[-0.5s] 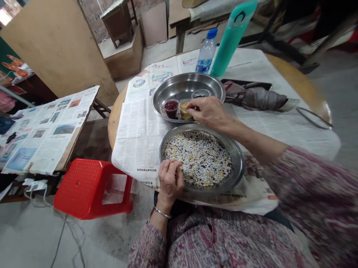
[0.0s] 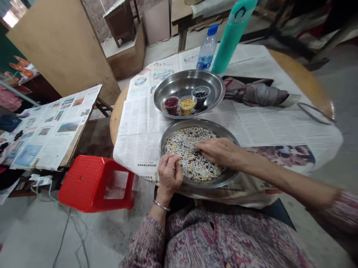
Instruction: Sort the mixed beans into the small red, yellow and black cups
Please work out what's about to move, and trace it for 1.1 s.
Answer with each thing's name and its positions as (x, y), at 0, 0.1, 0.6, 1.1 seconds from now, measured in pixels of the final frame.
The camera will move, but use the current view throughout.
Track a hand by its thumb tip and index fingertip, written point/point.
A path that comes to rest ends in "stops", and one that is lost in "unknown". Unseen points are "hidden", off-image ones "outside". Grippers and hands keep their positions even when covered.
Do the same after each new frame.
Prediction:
right hand: (203, 152)/(200, 155) (194, 144)/(188, 147) (193, 145)/(191, 145) (185, 172)/(179, 173)

